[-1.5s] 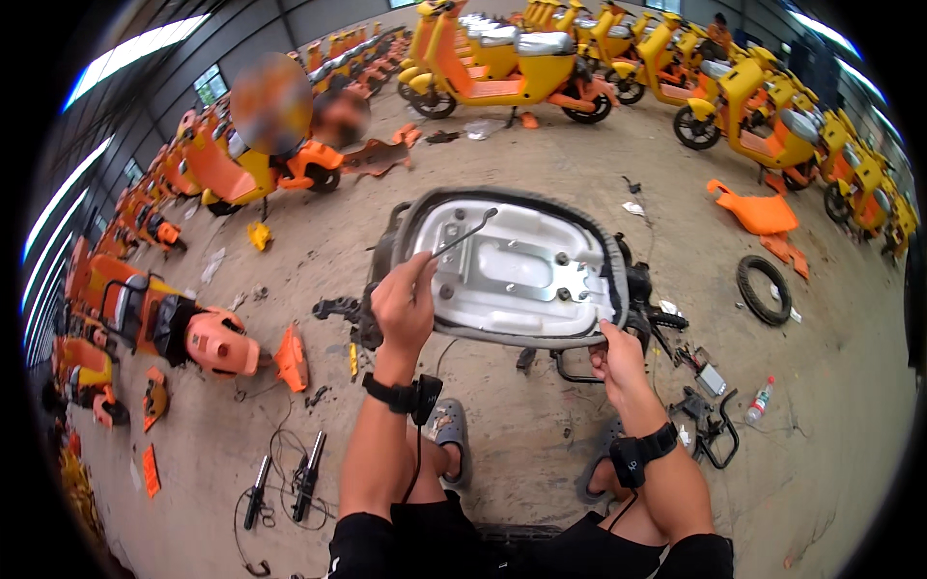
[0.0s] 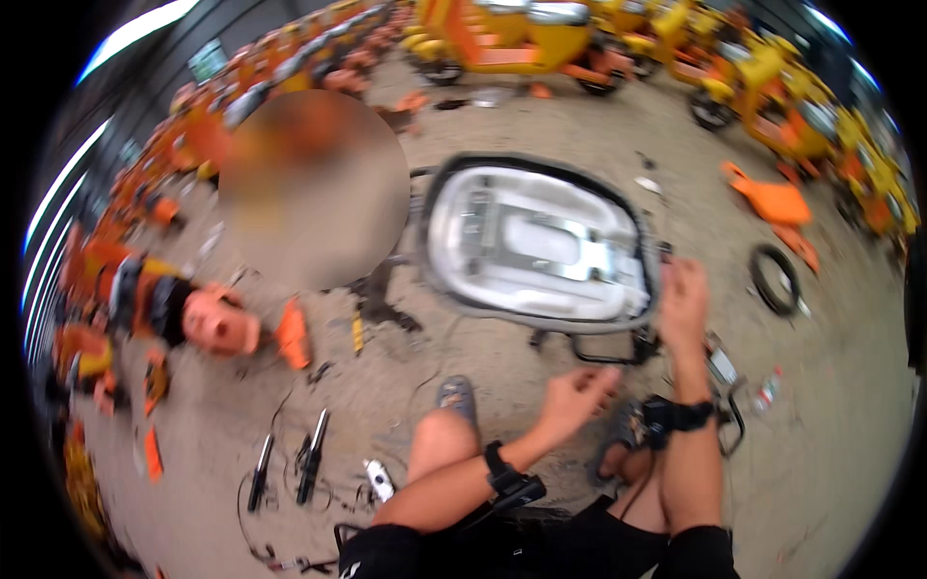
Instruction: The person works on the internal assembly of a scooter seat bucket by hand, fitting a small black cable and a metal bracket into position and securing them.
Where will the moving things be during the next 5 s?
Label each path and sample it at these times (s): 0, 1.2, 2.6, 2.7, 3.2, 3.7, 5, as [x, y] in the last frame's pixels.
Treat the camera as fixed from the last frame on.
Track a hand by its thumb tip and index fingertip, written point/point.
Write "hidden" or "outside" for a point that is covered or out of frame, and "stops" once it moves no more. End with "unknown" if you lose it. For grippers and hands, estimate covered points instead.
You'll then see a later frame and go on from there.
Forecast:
black L-shaped socket wrench: hidden [670, 272] [571, 315] [598, 289] [654, 274] stops
left hand: [610, 373]/[611, 380] [601, 374]/[602, 384] [586, 377]/[582, 376] [581, 374]/[579, 374] [569, 361]/[573, 373] [557, 346]/[569, 363] [521, 324]/[544, 346]
right hand: [669, 269]/[667, 258] [662, 259]/[675, 240] [579, 339]/[568, 312] [601, 309]/[591, 287] [655, 271]/[649, 259] [658, 269]/[654, 260] [658, 267]/[659, 265]

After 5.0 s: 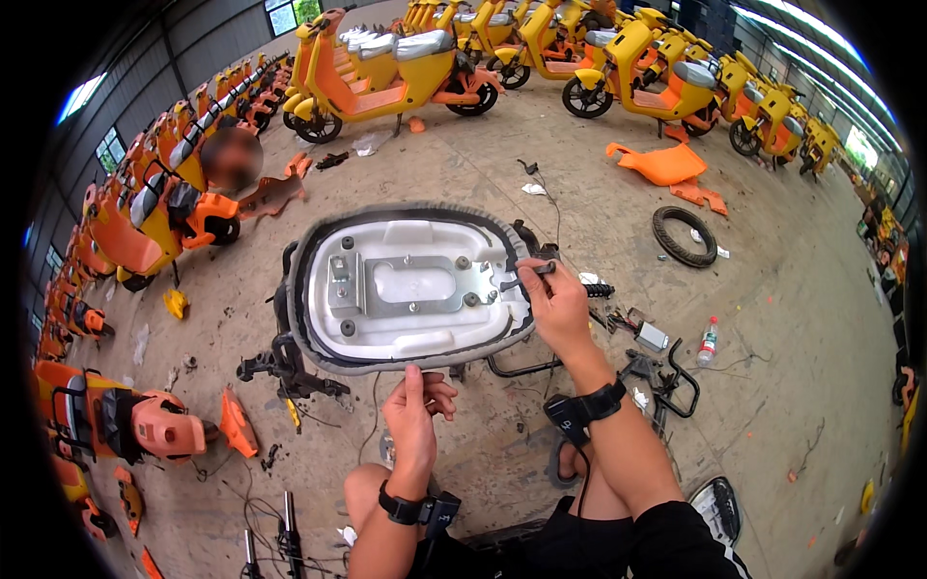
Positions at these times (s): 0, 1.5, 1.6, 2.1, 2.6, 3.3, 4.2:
black L-shaped socket wrench: [527, 276] [475, 319] [474, 320] [467, 318] [455, 310] [460, 285] [522, 268]
left hand: [407, 366]/[438, 379] [408, 365]/[431, 379] [409, 366]/[431, 378] [410, 365]/[435, 377] [409, 363]/[432, 376] [414, 362]/[433, 375] [425, 357]/[456, 381]
right hand: [523, 271]/[526, 268] [458, 343]/[471, 319] [457, 345]/[472, 320] [448, 347]/[464, 317] [431, 333]/[456, 312] [450, 293]/[459, 288] [519, 258]/[532, 259]

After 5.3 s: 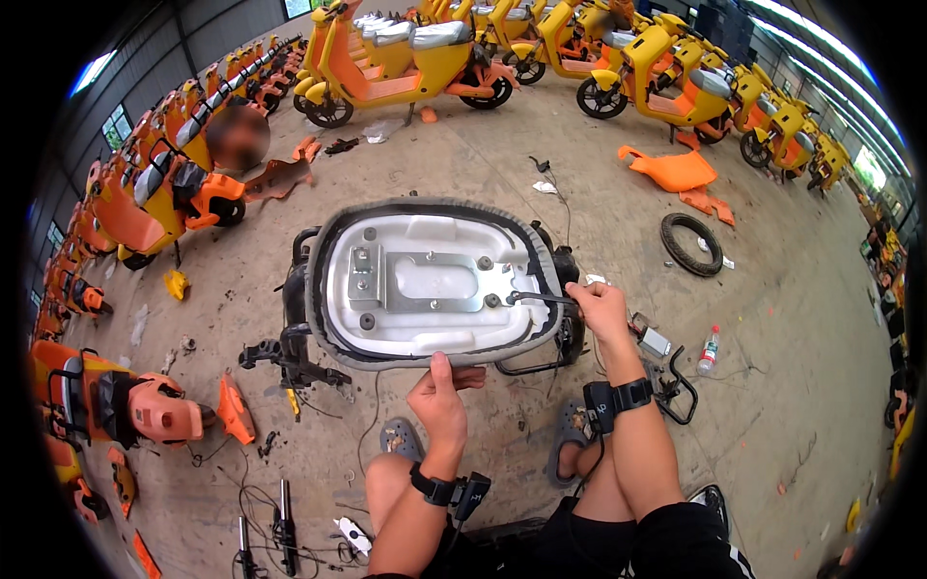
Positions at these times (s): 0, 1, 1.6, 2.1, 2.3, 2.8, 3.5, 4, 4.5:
scooter seat with white underside and metal bracket: [436, 282] [443, 283] [443, 283] [443, 283] [440, 283] [453, 285] [457, 283] [466, 293] [466, 293]
black L-shaped socket wrench: [547, 298] [558, 282] [543, 280] [533, 280] [529, 280] [543, 285] [516, 318] [500, 308] [507, 301]
left hand: [435, 354]/[470, 368] [631, 560]/[649, 537] [628, 552]/[641, 535] [511, 374]/[511, 380] [450, 346]/[466, 358] [461, 345]/[475, 360] [467, 347]/[481, 365] [495, 375]/[498, 382] [437, 464]/[453, 453]
right hand: [569, 284]/[575, 302] [581, 273]/[575, 267] [570, 270]/[566, 271] [577, 271]/[576, 271] [550, 265]/[548, 268] [567, 263]/[555, 281] [498, 332]/[506, 331] [494, 304]/[493, 290] [498, 302]/[500, 289]

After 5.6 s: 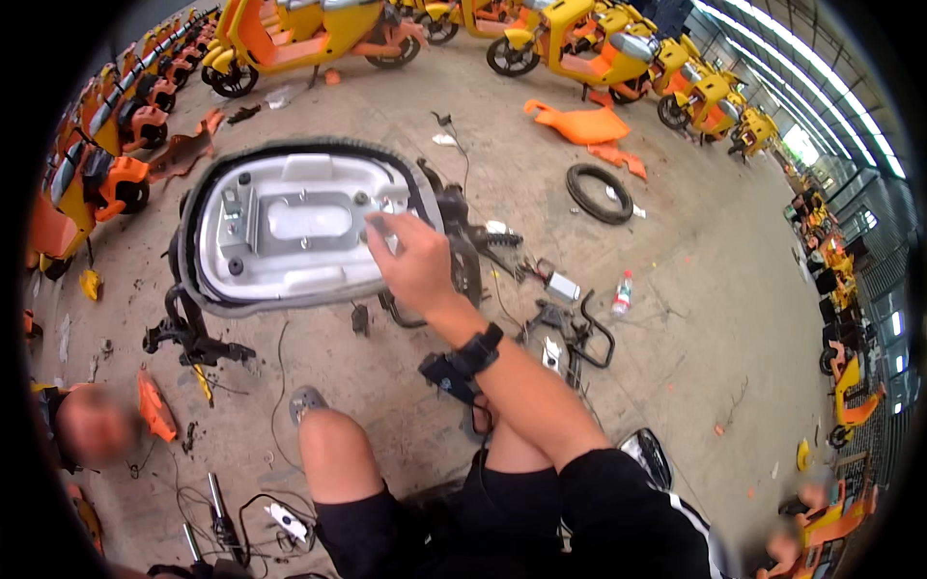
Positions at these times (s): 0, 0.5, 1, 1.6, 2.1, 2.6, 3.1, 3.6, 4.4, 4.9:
scooter seat with white underside and metal bracket: [310, 223] [310, 223] [273, 231] stops
black L-shaped socket wrench: [384, 226] [368, 229] [391, 201] [411, 212] [409, 231] [406, 235] [383, 250] [370, 238] [423, 220] [425, 222]
right hand: [370, 232]/[374, 216] [361, 238]/[360, 224] [421, 198]/[409, 199] [439, 213]/[429, 211] [443, 221]/[434, 224] [429, 243]/[431, 230] [400, 275]/[389, 247] [351, 261]/[348, 244] [440, 193]/[432, 207] [462, 201]/[456, 210]

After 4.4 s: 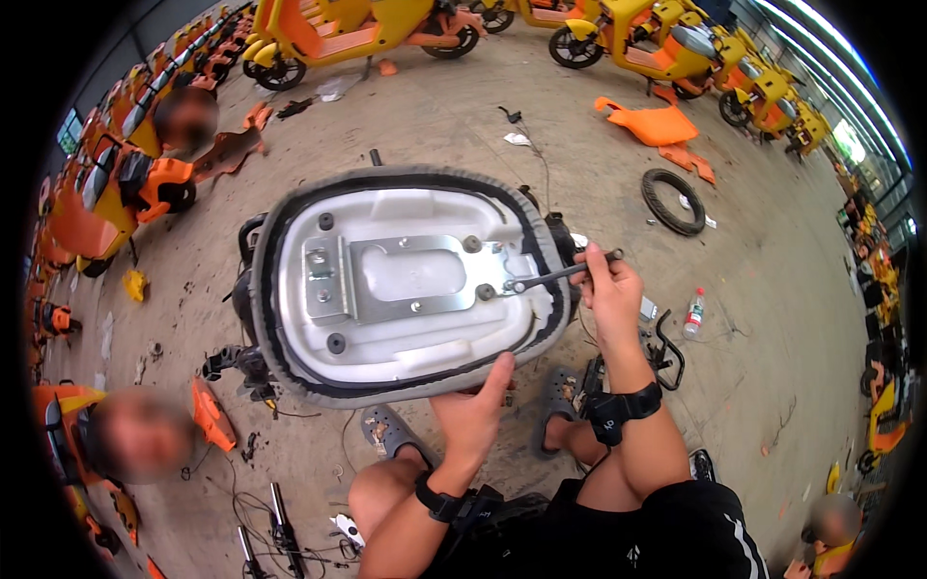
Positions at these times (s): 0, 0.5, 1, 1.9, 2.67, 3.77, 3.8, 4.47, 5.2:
black L-shaped socket wrench: [568, 271] [566, 269] [554, 273] [552, 295] [510, 310] [556, 268] [553, 270] [541, 281] [525, 320]
left hand: [504, 356]/[494, 356] [507, 353]/[493, 350] [492, 354]/[480, 353] [494, 354]/[478, 352] [508, 349]/[502, 348] [513, 351]/[501, 344] [510, 352]/[498, 345] [477, 346]/[472, 352] [473, 346]/[474, 352]
right hand: [589, 246]/[576, 257] [607, 254]/[598, 262] [584, 263]/[585, 259] [585, 300]/[593, 308] [506, 345]/[507, 334] [583, 253]/[588, 257] [582, 257]/[587, 259] [567, 283]/[580, 284] [513, 366]/[508, 345]

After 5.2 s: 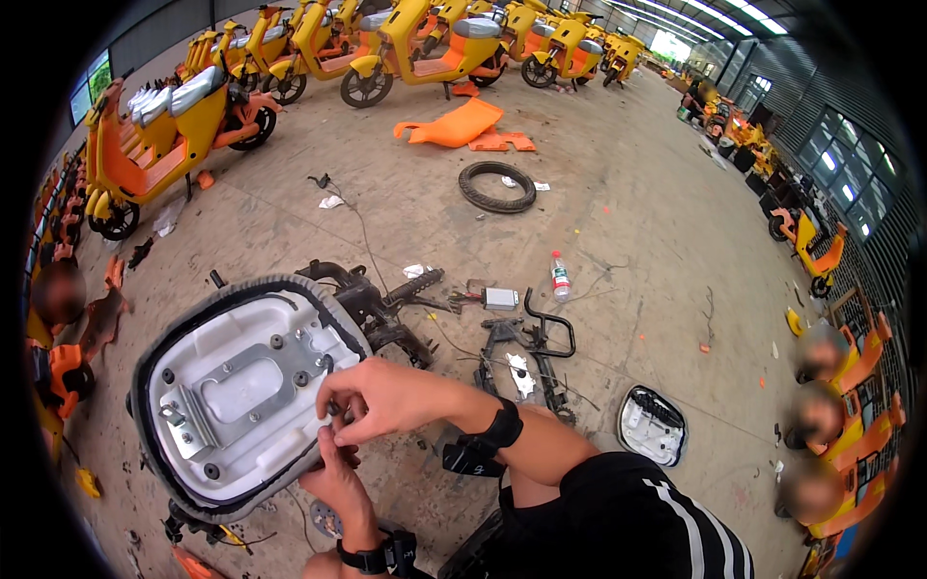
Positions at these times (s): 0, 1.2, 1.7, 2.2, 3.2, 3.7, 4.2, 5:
black L-shaped socket wrench: [332, 392] [359, 325] [366, 331] [359, 330] [358, 326] [364, 330] [360, 350] [346, 358]
right hand: [338, 437]/[332, 419] [349, 330]/[356, 328] [357, 319]/[359, 333] [350, 339]/[352, 335] [355, 313]/[358, 327] [373, 310]/[381, 312] [379, 343]/[398, 341] [354, 379]/[354, 367]

